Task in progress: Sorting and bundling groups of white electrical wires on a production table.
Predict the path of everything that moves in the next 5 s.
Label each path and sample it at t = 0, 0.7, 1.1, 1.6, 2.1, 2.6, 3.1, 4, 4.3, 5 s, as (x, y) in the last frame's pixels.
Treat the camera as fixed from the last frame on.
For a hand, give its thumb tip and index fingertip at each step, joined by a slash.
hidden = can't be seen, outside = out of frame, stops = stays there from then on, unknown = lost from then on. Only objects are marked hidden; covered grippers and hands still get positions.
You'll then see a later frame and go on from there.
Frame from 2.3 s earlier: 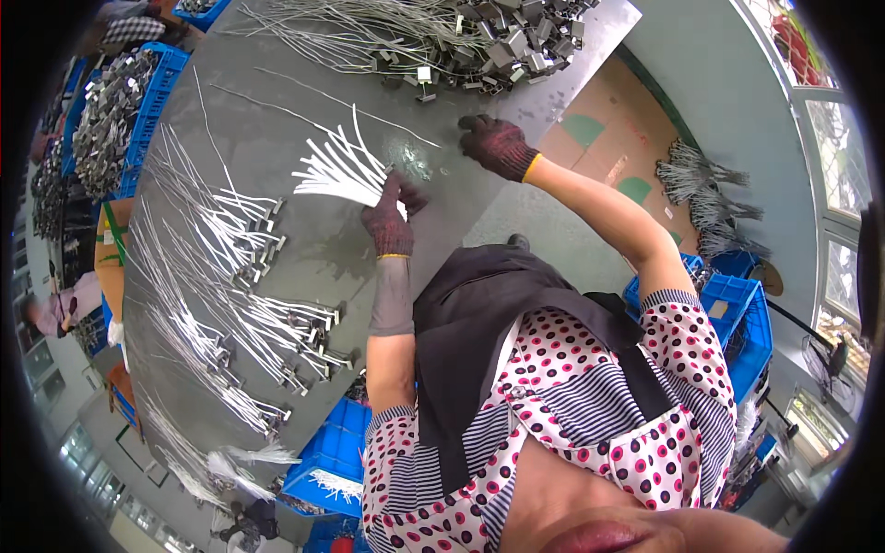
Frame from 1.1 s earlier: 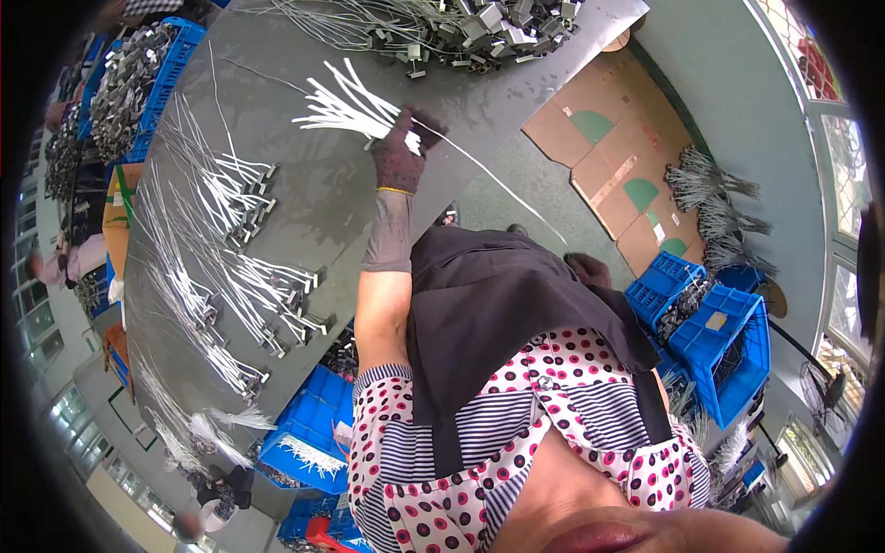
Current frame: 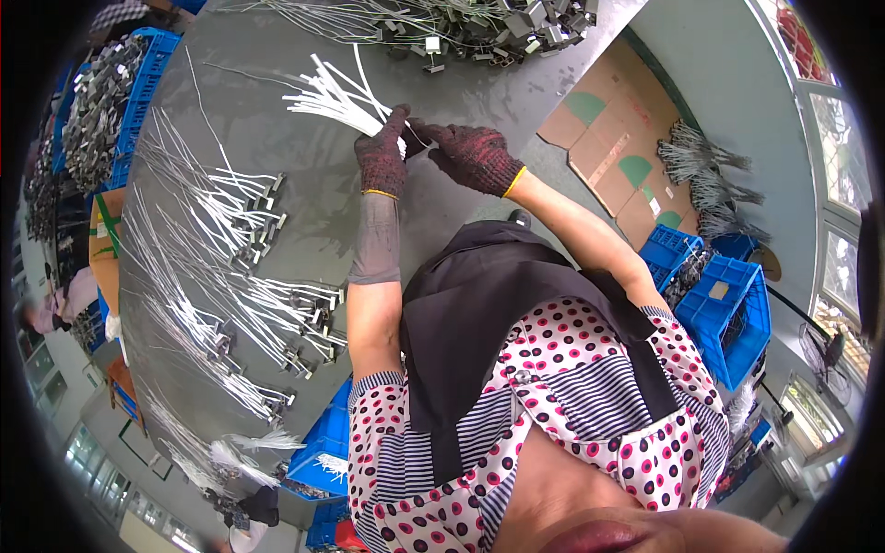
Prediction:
bundle of white sleeving tubes: (346, 105) (367, 104) (360, 112) (350, 122) (444, 92) (397, 93) (383, 112) (394, 115) (353, 116) (329, 132)
wire with gray block end: (376, 105) (389, 99) (329, 75) (316, 96) stops
wire with gray block end: hidden hidden hidden (447, 62) (509, 142) (513, 132) (500, 149) (357, 69) (346, 103) (348, 112)
left hand: (404, 111)/(405, 115) (427, 121)/(433, 123) (402, 132)/(404, 144) (395, 132)/(394, 143) (486, 116)/(487, 117) (449, 84)/(458, 90) (436, 103)/(440, 108) (454, 135)/(459, 141) (416, 129)/(417, 123) (381, 140)/(388, 147)
right hand: (437, 157)/(424, 124) (451, 121)/(433, 138) (403, 103)/(418, 101) (447, 90)/(454, 80) (555, 215)/(544, 204) (597, 273)/(594, 275) (602, 260)/(595, 258) (446, 107)/(440, 119) (430, 136)/(421, 130) (531, 69)/(545, 49)

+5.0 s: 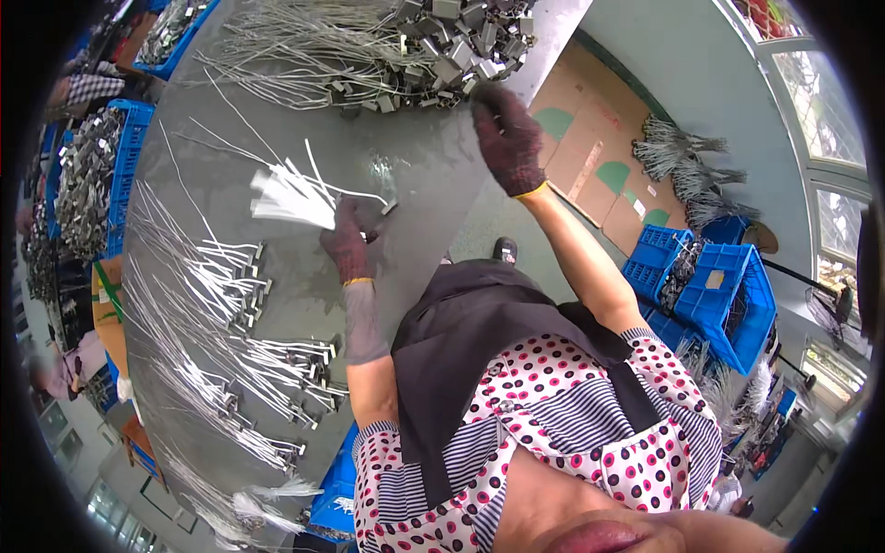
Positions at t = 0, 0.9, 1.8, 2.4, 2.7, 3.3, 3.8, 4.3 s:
bundle of white sleeving tubes: (300, 199) (393, 223) (343, 214) (436, 174) (356, 171) (378, 158) (284, 220) (311, 262)
wire with gray block end: hidden (476, 121) (475, 200) (390, 138) (313, 136) (338, 133) (311, 166) (311, 166)
left hand: (349, 201)/(358, 205) (450, 231)/(445, 218) (393, 178)/(398, 165) (493, 196)/(497, 188) (415, 174)/(422, 167) (437, 172)/(442, 171) (328, 212)/(339, 219) (350, 234)/(359, 237)
right hand: (473, 109)/(483, 86) (553, 173)/(553, 167) (606, 296)/(602, 295) (542, 225)/(534, 219) (472, 178)/(463, 182) (424, 142)/(424, 168) (424, 106)/(416, 88) (468, 50)/(422, 58)

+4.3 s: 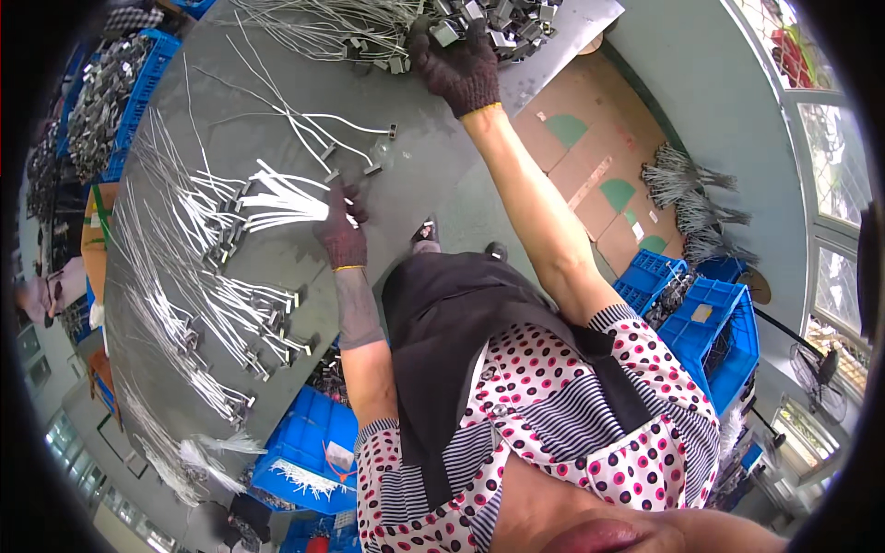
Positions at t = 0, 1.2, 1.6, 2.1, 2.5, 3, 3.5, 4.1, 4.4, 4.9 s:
bundle of white sleeving tubes: (290, 202) (381, 137) (360, 161) (384, 142) (326, 155) (276, 184) (296, 163) (317, 170) (306, 164) (203, 148)
wire with gray block end: hidden (502, 186) (486, 207) (396, 144) (271, 164) (260, 193) (322, 157) (317, 168) (302, 146) (301, 159)
left hand: (334, 180)/(343, 186) (441, 128)/(441, 128) (417, 155)/(419, 157) (439, 162)/(444, 159) (378, 173)/(389, 171) (338, 197)/(355, 180) (358, 169)/(370, 169) (374, 194)/(379, 189) (352, 174)/(366, 172) (254, 132)/(259, 126)
right hand: (484, 19)/(437, 20) (590, 313)/(584, 315) (592, 297)/(589, 296) (516, 235)/(510, 234) (420, 161)/(417, 175) (400, 189)/(384, 209) (403, 221)/(388, 233) (383, 155)/(371, 186) (379, 161)/(372, 190) (402, 217)/(394, 218)

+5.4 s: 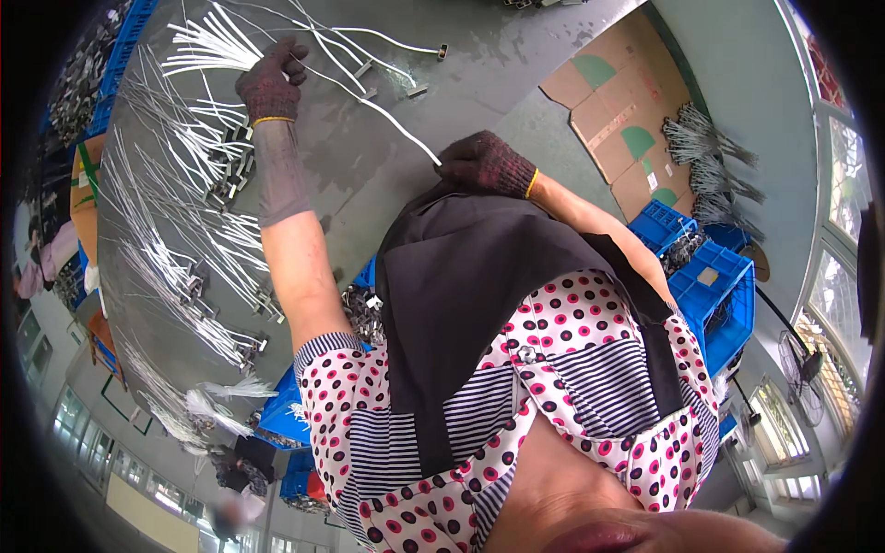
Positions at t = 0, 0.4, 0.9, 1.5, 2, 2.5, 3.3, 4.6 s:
bundle of white sleeving tubes: (221, 48) (193, 55) (184, 68) (365, 3) outside (285, 87) (400, 144) (479, 38)
wire with gray block end: (353, 94) (335, 84) (304, 87) (312, 68) (349, 117) (351, 102) (317, 74) (317, 74)
left hand: (290, 40)/(292, 41) (263, 74)/(263, 34) (246, 47)/(248, 44) (368, 30)/(361, 44) (365, 20)/(358, 35) (341, 90)/(347, 99) (446, 197)/(461, 188) (543, 65)/(545, 58)
right hand: (446, 170)/(445, 170) (410, 137)/(398, 155) (379, 150)/(376, 141) (417, 97)/(432, 77) (427, 102)/(423, 82) (421, 98)/(424, 80) (518, 2)/outside (603, 250)/(600, 254)

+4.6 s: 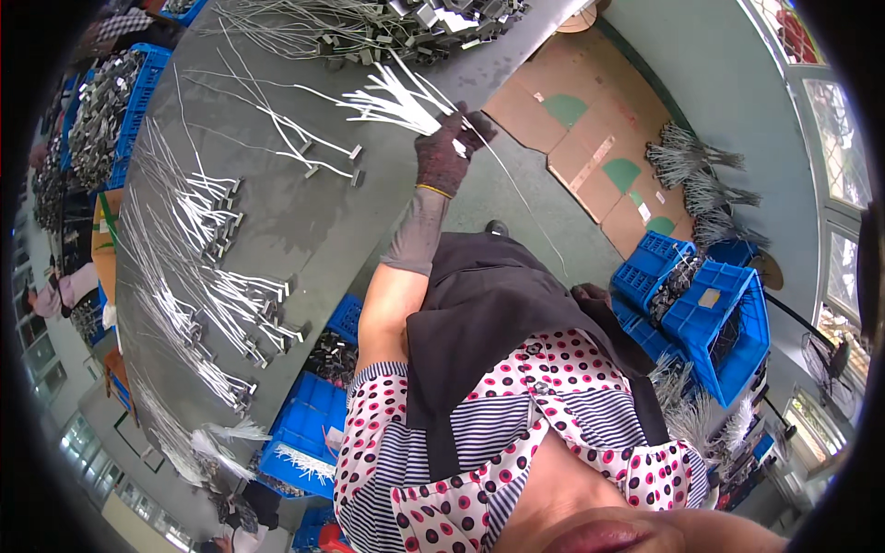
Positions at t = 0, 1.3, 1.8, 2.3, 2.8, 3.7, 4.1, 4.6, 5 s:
bundle of white sleeving tubes: (398, 104) (337, 128) (311, 109) (347, 90) (308, 113) (354, 105) (305, 126) (395, 116) (410, 112)
wire with gray block end: (477, 135) (363, 113) (302, 84) (315, 84) (283, 90) stops
wire with gray block end: hidden hidden hidden hidden hidden (441, 138) (436, 157) (397, 118) (367, 80)
left hand: (460, 115)/(464, 108) (400, 135)/(406, 136) (372, 122)/(369, 121) (391, 117)/(396, 127) (331, 136)/(319, 149) (413, 107)/(421, 106) (367, 104)/(373, 107) (442, 137)/(447, 138) (441, 142)/(442, 146)
right hand: (575, 291)/(574, 295) (455, 201)/(455, 208) (388, 110)/(390, 125) (400, 111)/(398, 126) (401, 40)/(403, 41) (560, 275)/(558, 282) (577, 283)/(578, 289) (518, 216)/(518, 224) (423, 120)/(426, 124)

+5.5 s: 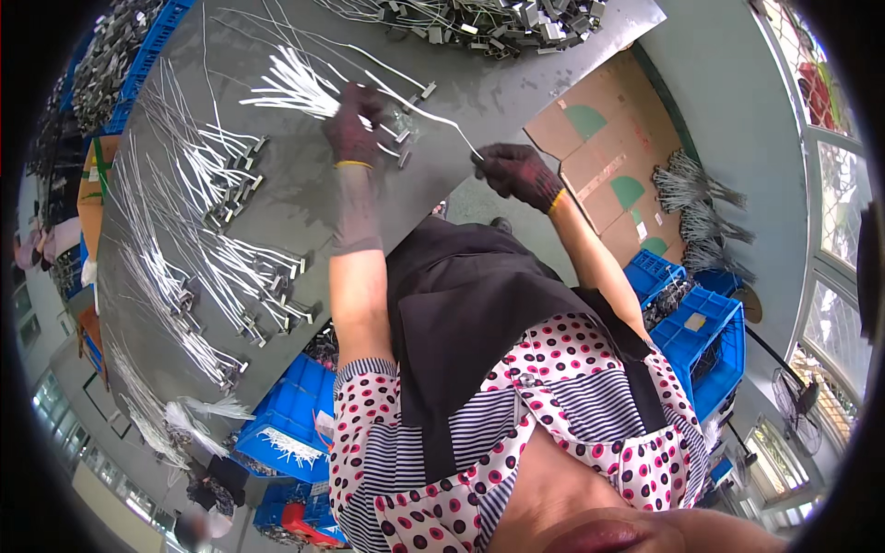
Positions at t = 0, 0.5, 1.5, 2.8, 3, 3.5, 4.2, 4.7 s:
bundle of white sleeving tubes: (300, 87) (304, 82) (235, 89) (307, 191) (313, 111) (318, 71) (467, 75) (364, 80)
wire with gray block end: (387, 90) (410, 143) (384, 131) (326, 76) (326, 76) (326, 76) (326, 76) hidden
wire with gray block end: hidden hidden hidden (507, 44) (505, 38) (514, 36) (527, 139) (498, 144)
left hand: (355, 88)/(368, 92) (360, 108)/(365, 114) (307, 77)/(304, 72) (358, 195)/(368, 190) (370, 133)/(372, 139) (370, 90)/(374, 102) (508, 100)/(514, 99) (425, 74)/(432, 75)
right hand: (485, 161)/(476, 164) (541, 229)/(531, 222) (501, 216)/(498, 220) (516, 73)/(503, 69) (511, 72)/(507, 68) (526, 67)/(523, 57) (577, 278)/(573, 284) (593, 285)/(589, 296)

